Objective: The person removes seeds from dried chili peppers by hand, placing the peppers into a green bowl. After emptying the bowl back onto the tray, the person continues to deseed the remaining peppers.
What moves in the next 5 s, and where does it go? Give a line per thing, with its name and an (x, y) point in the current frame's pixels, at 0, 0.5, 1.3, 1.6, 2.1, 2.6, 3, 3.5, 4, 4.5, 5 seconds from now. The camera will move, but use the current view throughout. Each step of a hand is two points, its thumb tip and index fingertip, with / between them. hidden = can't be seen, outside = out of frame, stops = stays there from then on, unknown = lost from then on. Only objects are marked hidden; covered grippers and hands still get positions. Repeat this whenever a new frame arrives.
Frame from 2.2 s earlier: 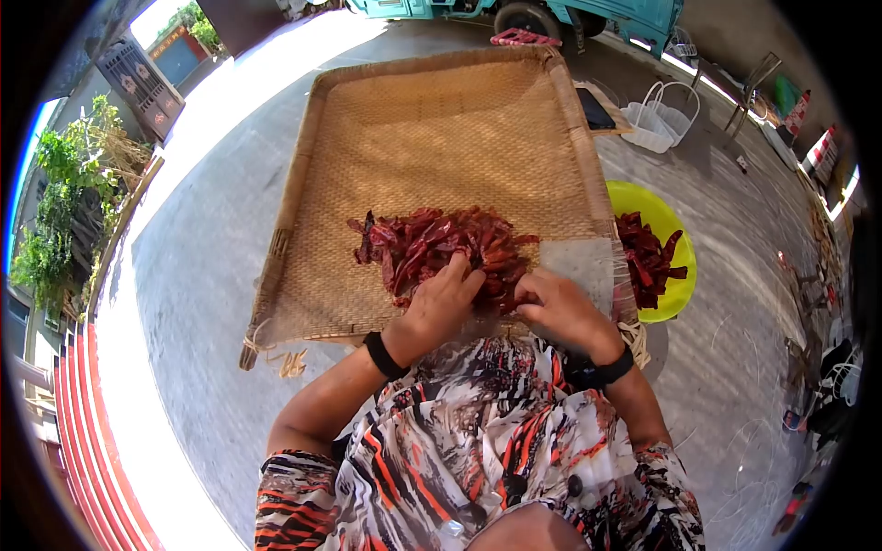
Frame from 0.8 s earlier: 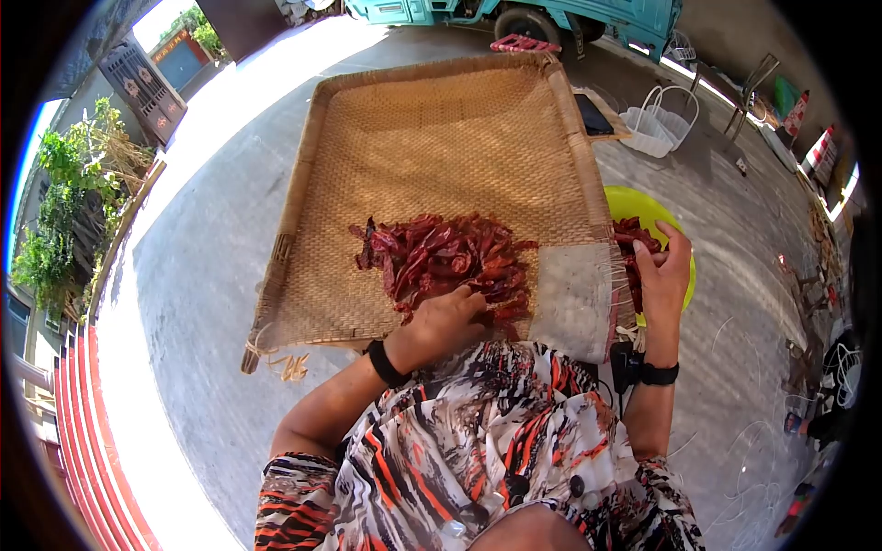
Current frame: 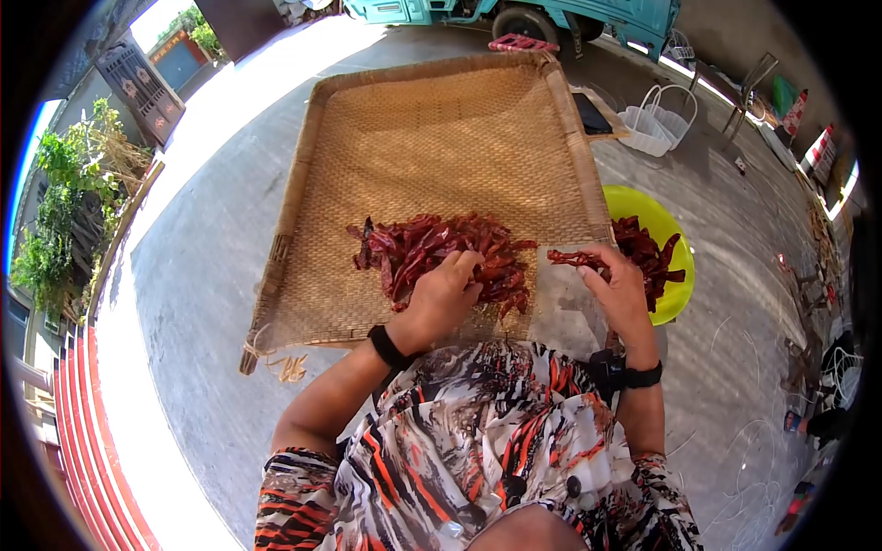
small bunch of dried chilies: hidden hidden (517, 282) (617, 247) hidden hidden hidden hidden hidden hidden hidden
dried red chili: hidden hidden hidden hidden hidden hidden hidden hidden (515, 280) (546, 264) (645, 235)
left hand: (480, 286)/(479, 262) (484, 285)/(489, 257) (513, 297)/(516, 267) (487, 283)/(495, 253) (484, 275)/(482, 249) (505, 290)/(504, 262) (503, 289)/(505, 265) (477, 304)/(485, 284) (475, 305)/(483, 289) (483, 288)/(477, 271) (486, 284)/(477, 269)
right hand: (585, 272)/(585, 254) (583, 276)/(593, 237) (541, 295)/(538, 272) (609, 254)/(612, 234) (540, 270)/(539, 253) (542, 274)/(544, 254) (529, 291)/(529, 278) (540, 280)/(537, 253) (525, 287)/(520, 271) (562, 269)/(559, 255) (646, 240)/(647, 230)

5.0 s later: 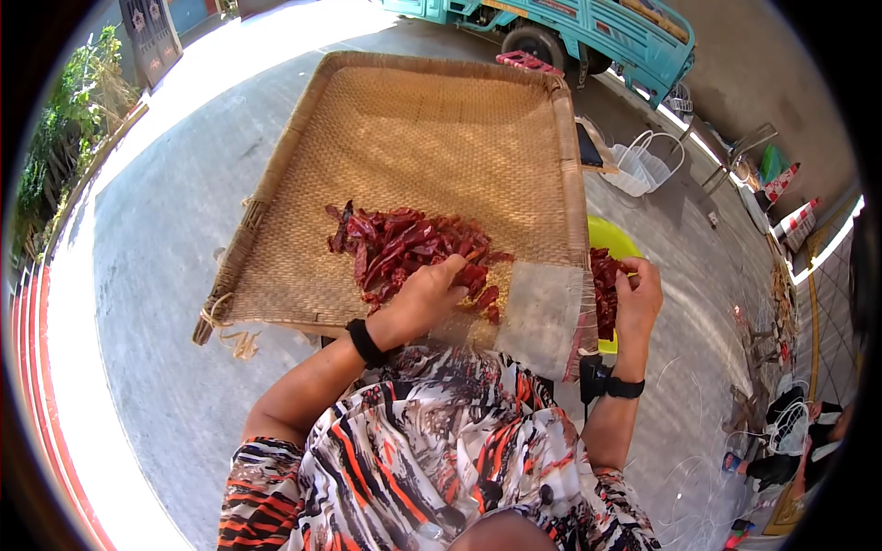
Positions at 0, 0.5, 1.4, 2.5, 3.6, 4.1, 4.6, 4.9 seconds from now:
small bunch of dried chilies: (471, 275) (472, 266) (510, 288) hidden hidden hidden hidden hidden
left hand: (463, 290)/(457, 273) (475, 284)/(477, 270) (496, 300)/(500, 275) (461, 284)/(459, 271) (460, 290)/(464, 273) (471, 288)/(477, 269) (434, 266)/(436, 239) (381, 264)/(380, 251)
right hand: (623, 273)/(626, 265) (601, 270)/(613, 252) (520, 296)/(521, 279) (509, 300)/(515, 297) (506, 301)/(510, 288) (571, 272)/(578, 259) (585, 262)/(588, 252) (586, 277)/(594, 258)

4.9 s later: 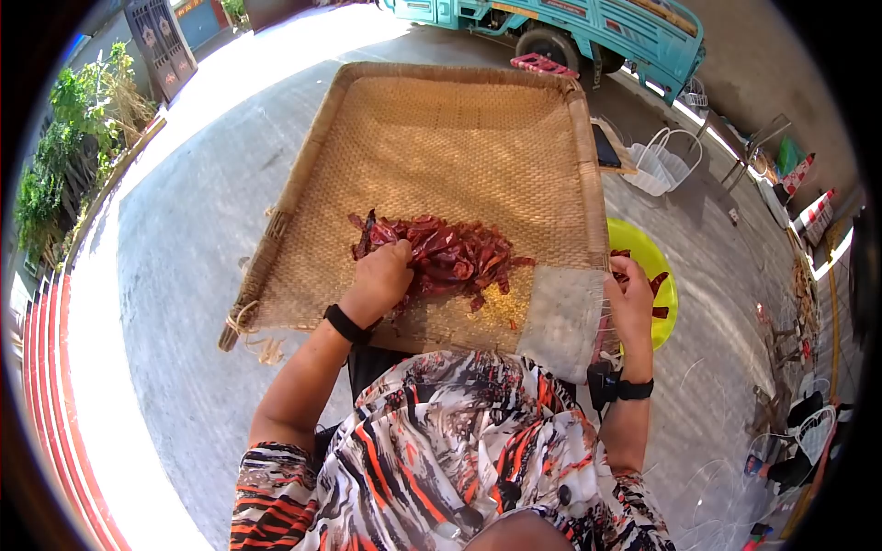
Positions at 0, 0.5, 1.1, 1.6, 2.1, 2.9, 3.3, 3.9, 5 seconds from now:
thin dried red chili: (521, 262) (521, 262) (521, 262) (521, 262) (521, 262) (523, 263) (517, 248) (577, 230) hidden
left hand: (403, 271)/(402, 258) (460, 268)/(456, 259) (450, 284)/(451, 261) (460, 270)/(455, 259) (488, 288)/(483, 279) (453, 291)/(455, 263) stops
right hand: (606, 279)/(614, 260) (497, 275)/(498, 258) (636, 251)/(647, 243) (510, 302)/(517, 290) (555, 282)/(564, 261) (534, 271)/(537, 253) (523, 255)/(529, 253) (578, 237)/(587, 221) (509, 275)/(494, 260)

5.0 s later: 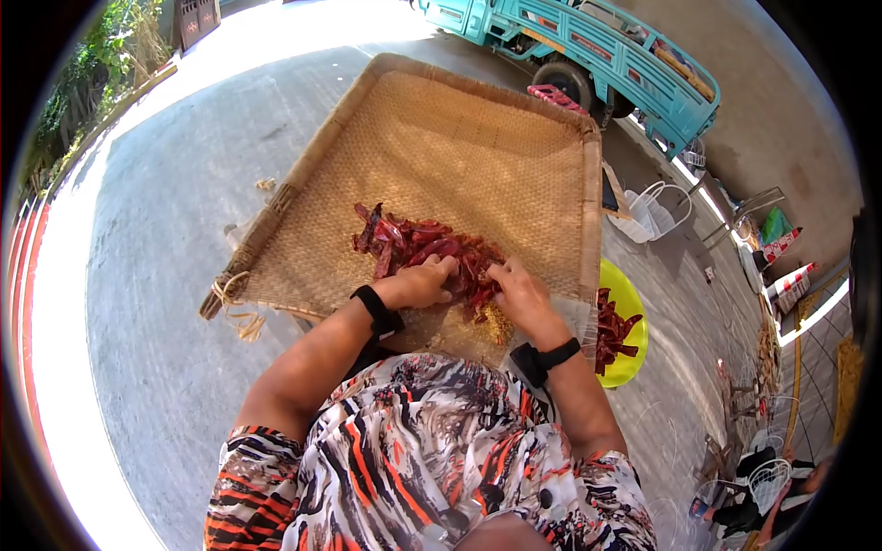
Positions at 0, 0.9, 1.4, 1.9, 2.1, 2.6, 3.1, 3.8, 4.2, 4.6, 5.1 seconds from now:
pile of dried red chilies: (430, 252) (430, 252) (430, 252) (444, 261) (435, 260) (456, 254) (456, 254) (456, 254) (456, 254) (446, 257) (437, 250)
dried red chili pieces: (488, 285) (637, 292) hidden hidden hidden hidden hidden hidden hidden hidden hidden
small bunch of dried chilies: hidden hidden hidden hidden hidden hidden hidden hidden (491, 311) (595, 293) hidden
left hand: (447, 300)/(452, 273) (445, 298)/(450, 273) (459, 296)/(459, 279) (424, 248)/(424, 235) (408, 245)/(418, 234) (462, 293)/(472, 271) (432, 304)/(439, 284) (458, 314)/(464, 294) (473, 327)/(486, 320) (435, 273)/(450, 250) (479, 308)/(495, 289)
right hand: (502, 292)/(491, 276) (629, 293)/(636, 284) (533, 300)/(535, 283) (605, 291)/(615, 282) (592, 309)/(600, 295) (494, 297)/(498, 274) (626, 302)/(643, 289) (574, 297)/(581, 286) (526, 327)/(527, 301) (594, 304)/(603, 292) (516, 319)/(518, 298)

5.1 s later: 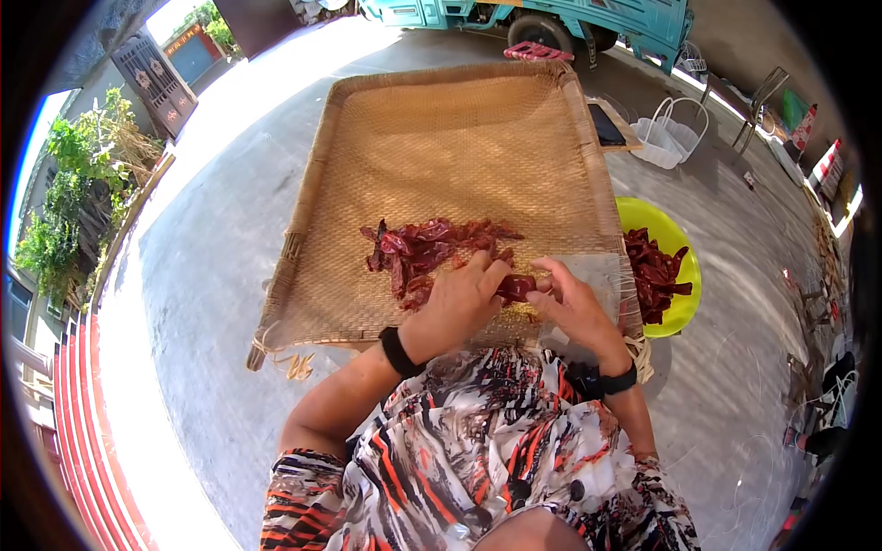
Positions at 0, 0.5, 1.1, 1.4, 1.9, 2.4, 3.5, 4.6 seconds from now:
pile of dried red chilies: (433, 251) (442, 258) (432, 250) (456, 257) (475, 255) (478, 278) (458, 267) (451, 269)
small bunch of dried chilies: (521, 288) (645, 230) hidden hidden hidden hidden hidden hidden
wide dried red chili: hidden hidden (523, 294) (588, 268) hidden hidden hidden hidden
left hand: (494, 295)/(502, 271) (387, 244)/(402, 233) (497, 296)/(497, 279) (462, 264)/(453, 219) (468, 257)/(453, 229) (452, 284)/(456, 271) (489, 261)/(491, 257) (486, 270)/(479, 254)
right hand: (532, 297)/(533, 273) (662, 248)/(659, 239) (535, 293)/(531, 273) (606, 260)/(600, 253) (534, 263)/(537, 230) (519, 262)/(503, 249) (586, 258)/(588, 241) (561, 236)/(570, 214)

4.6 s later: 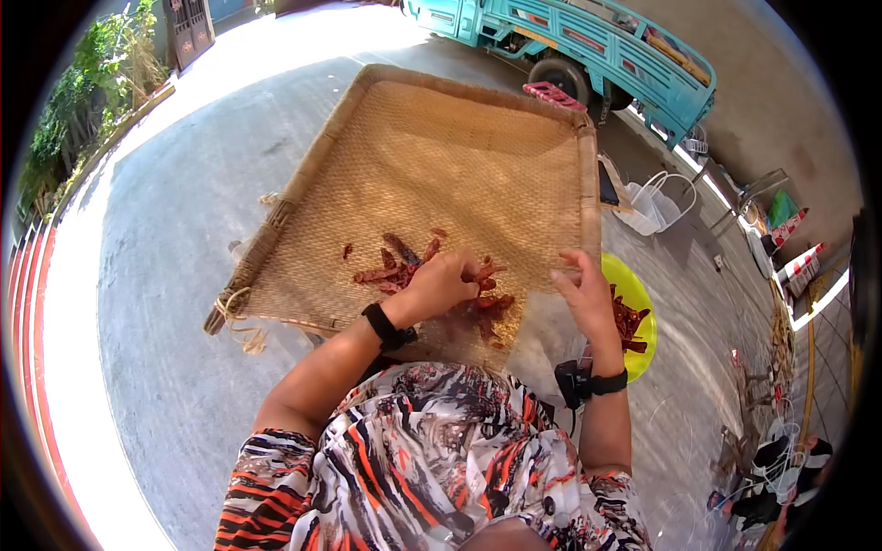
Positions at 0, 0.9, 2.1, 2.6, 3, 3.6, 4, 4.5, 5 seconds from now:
pile of dried red chilies: (438, 278) (438, 278) (438, 278) (438, 278) (438, 278) (446, 294) (453, 291) (460, 302) (459, 301)
curved dried red chili: hidden hidden (542, 284) (543, 304) (534, 310) (593, 275) (579, 280) hidden hidden
dried red chili: hidden hidden hidden hidden hidden hidden (475, 272) (545, 285) (538, 280)
left hand: (475, 289)/(471, 272) (488, 294)/(489, 294) (465, 311)/(468, 294) (464, 311)/(467, 295) (462, 308)/(465, 297) (442, 261)/(445, 244) (443, 268)/(440, 264) (439, 253)/(445, 243) (425, 255)/(429, 255)
right hand: (553, 274)/(564, 257) (563, 285)/(564, 277) (567, 298)/(569, 288) (620, 291)/(624, 267) (548, 310)/(540, 293) (605, 270)/(609, 255) (478, 278)/(479, 265) (573, 258)/(572, 252) (551, 292)/(548, 280)

